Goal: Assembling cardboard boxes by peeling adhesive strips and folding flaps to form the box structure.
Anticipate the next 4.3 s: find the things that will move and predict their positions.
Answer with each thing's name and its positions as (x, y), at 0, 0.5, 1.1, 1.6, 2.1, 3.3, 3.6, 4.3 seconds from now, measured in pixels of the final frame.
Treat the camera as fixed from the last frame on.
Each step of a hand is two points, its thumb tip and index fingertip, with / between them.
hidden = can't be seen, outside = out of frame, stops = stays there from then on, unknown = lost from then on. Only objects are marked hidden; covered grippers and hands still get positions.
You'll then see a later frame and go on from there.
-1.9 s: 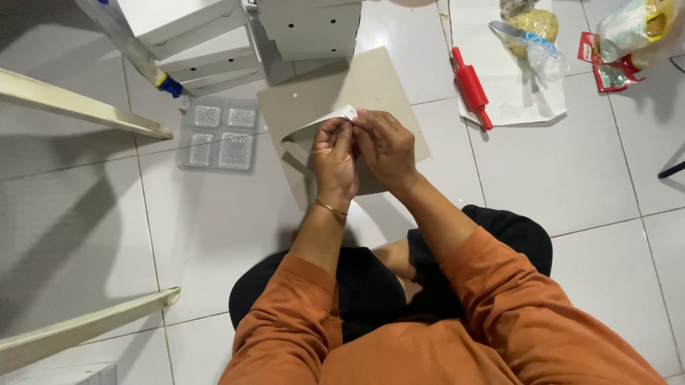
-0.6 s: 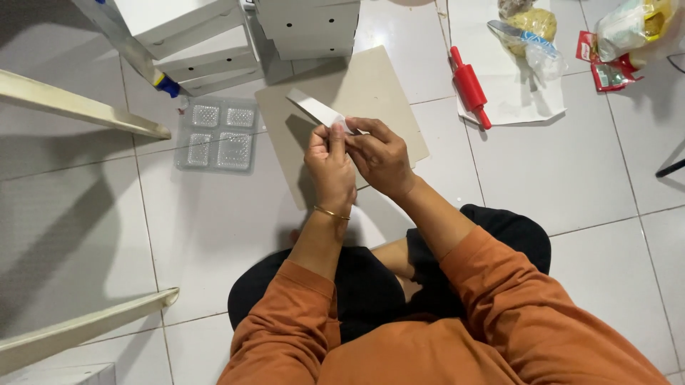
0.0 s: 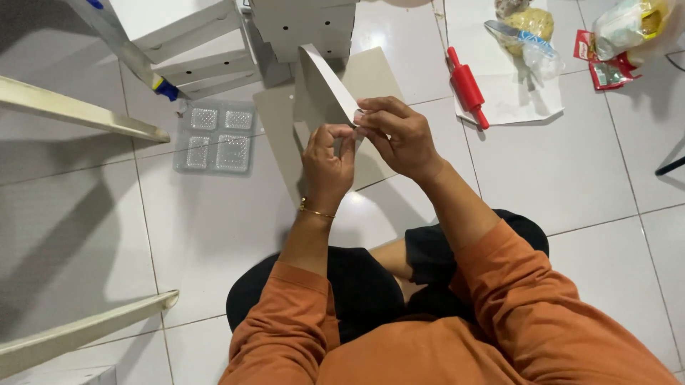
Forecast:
white cardboard box lid: (324, 94) (332, 96) (368, 86) (343, 78) (366, 87) (315, 69) (348, 64) (342, 112)
left hand: (351, 135)/(350, 134) (344, 127)/(339, 114) (344, 135)/(348, 138) (356, 137)/(356, 140) (368, 149)/(375, 150) (351, 130)/(356, 131) (344, 132)/(340, 136) (275, 121)/(251, 104)
right hand: (357, 127)/(357, 125) (348, 156)/(349, 158) (383, 88)/(386, 61) (364, 108)/(364, 103) (388, 95)/(430, 40) (355, 122)/(354, 120) (372, 133)/(394, 58) (389, 104)/(408, 51)

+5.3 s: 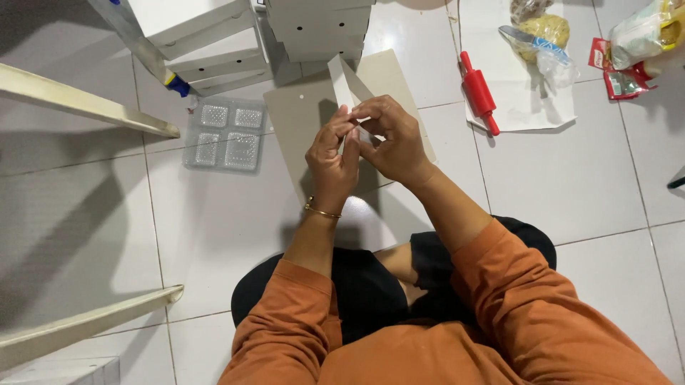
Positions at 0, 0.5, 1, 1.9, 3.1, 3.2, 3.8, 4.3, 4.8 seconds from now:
white cardboard box lid: (353, 98) (358, 101) (359, 107) outside outside outside hidden hidden hidden
die-cut cardboard box blank with holes: (349, 126) (349, 126) (349, 126) (349, 126) (349, 126) (349, 126) (349, 126) (369, 149) (377, 152)
left hand: (355, 131)/(356, 129) (345, 128)/(349, 125) (296, 122)/(300, 121) (282, 9)/outside (340, 129)/(316, 109) (358, 162)/(343, 137) (353, 198)/(346, 166) (354, 196)/(359, 197) (344, 189)/(354, 191)
right hand: (347, 132)/(355, 115) (347, 147)/(357, 103) (407, 130)/(421, 113) outside (386, 112)/(391, 87) (384, 143)/(384, 122) (383, 186)/(380, 159) (394, 184)/(392, 178) (405, 175)/(399, 175)

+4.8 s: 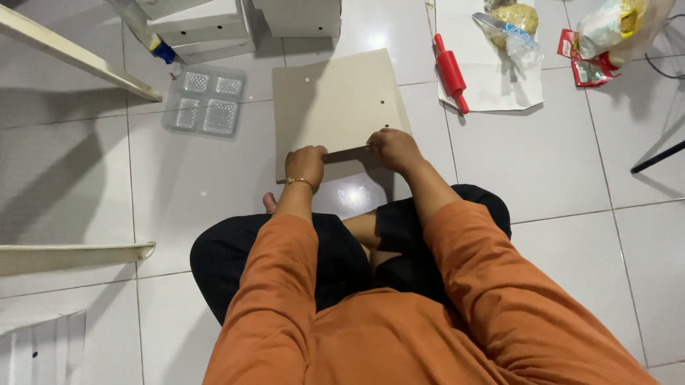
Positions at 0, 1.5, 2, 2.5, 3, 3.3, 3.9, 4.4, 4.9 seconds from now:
die-cut cardboard box blank with holes: (340, 109) (347, 90) (345, 87) (341, 88) stops
left hand: (316, 156)/(327, 160) (329, 156)/(320, 132) (327, 145)/(324, 138) (331, 148)/(317, 139) (330, 140)/(309, 132) (328, 140)/(305, 129) (322, 144)/(303, 130) stops
right hand: (375, 144)/(370, 144) (365, 150)/(369, 149) (370, 138)/(373, 117) (368, 138)/(372, 133) (364, 141)/(377, 120) (365, 138)/(381, 115) (365, 135)/(381, 117) (320, 169)/(325, 144) (353, 159)/(364, 134)

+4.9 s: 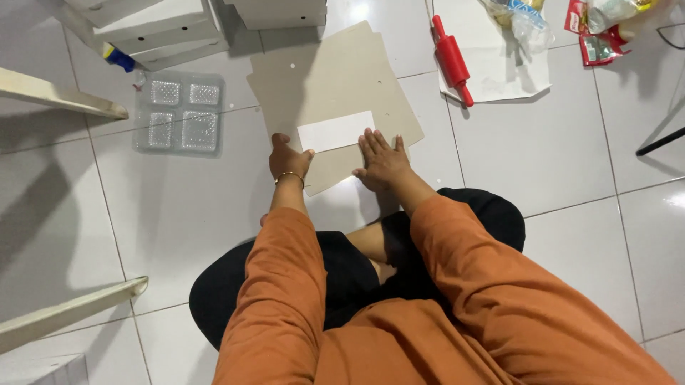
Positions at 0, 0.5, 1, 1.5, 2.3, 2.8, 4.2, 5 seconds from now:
die-cut cardboard box blank with holes: (332, 98) (332, 101) (332, 100) (328, 109) (320, 90) (331, 121) (330, 112) (317, 107)
left hand: (312, 152)/(288, 142) (306, 155)/(285, 147) (317, 157)/(293, 142) (337, 160)/(320, 140) (338, 111)/(335, 88) (283, 137)/(271, 116) (324, 160)/(320, 156) (349, 148)/(345, 146)
right hand: (352, 169)/(361, 139) (357, 171)/(371, 138) (390, 143)/(410, 124) (377, 161)/(399, 151) (328, 180)/(345, 164) (411, 95)/(411, 101) (362, 154)/(364, 146) (359, 145)/(361, 142)

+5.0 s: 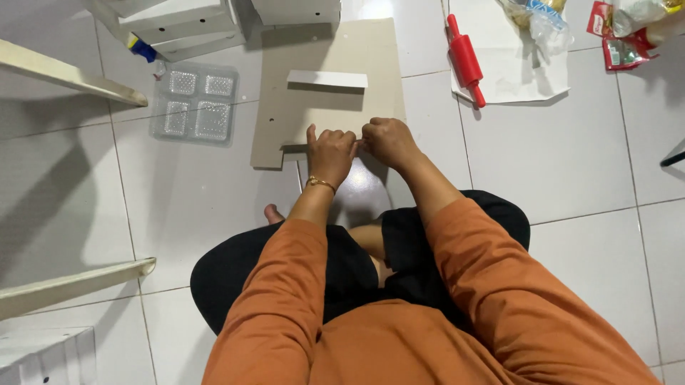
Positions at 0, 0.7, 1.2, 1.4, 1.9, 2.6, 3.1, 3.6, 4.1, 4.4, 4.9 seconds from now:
die-cut cardboard box blank with holes: (325, 103) (330, 108) (343, 108) (341, 106) stops
left hand: (355, 144)/(352, 143) (363, 148)/(358, 148) (328, 163)/(332, 152) (332, 157)/(321, 140) (330, 144)/(303, 128) (331, 144)/(304, 124) (322, 149)/(298, 124) (328, 156)/(308, 142) (329, 152)/(311, 146) (329, 152)/(307, 143) (330, 151)/(301, 136)
right hand: (366, 142)/(367, 139) (370, 163)/(367, 135) (381, 158)/(380, 151) (375, 150)/(373, 141) (374, 136)/(379, 126) (337, 166)/(332, 149) (338, 182)/(340, 149) (374, 147)/(385, 142) (371, 143)/(385, 138) (372, 144)/(387, 133) (343, 144)/(383, 117)

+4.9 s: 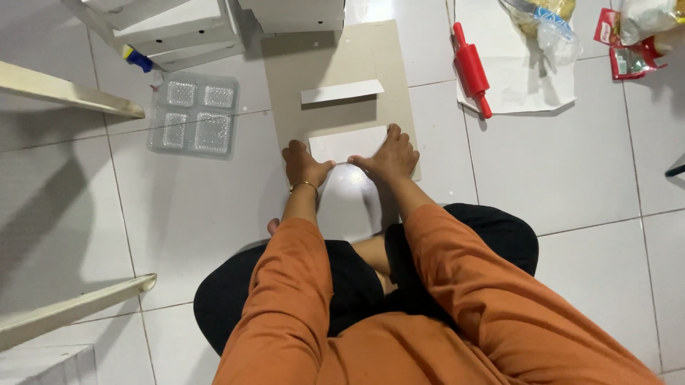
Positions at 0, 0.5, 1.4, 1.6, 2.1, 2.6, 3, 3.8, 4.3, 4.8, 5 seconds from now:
die-cut cardboard box blank with holes: (344, 115) (344, 117) (346, 115) (349, 110) (357, 113) (352, 108) (353, 95) (378, 111) (339, 116) (349, 121) (342, 108)
left hand: (335, 165)/(305, 149) (324, 165)/(302, 148) (336, 168)/(309, 140) (327, 168)/(324, 162) (367, 176)/(378, 143) (371, 175)/(380, 148) (368, 172)/(381, 157) (368, 173)/(374, 172) (322, 166)/(325, 155) (335, 199)/(326, 168) (332, 191)/(334, 159)
right hand: (349, 159)/(390, 132) (369, 156)/(398, 124) (401, 144)/(423, 137) (403, 140)/(413, 142) (400, 141)/(401, 133) (382, 144)/(382, 135) (365, 154)/(370, 127) (431, 109)/(444, 103) (356, 154)/(353, 151) (386, 181)/(391, 125) (381, 170)/(376, 140)

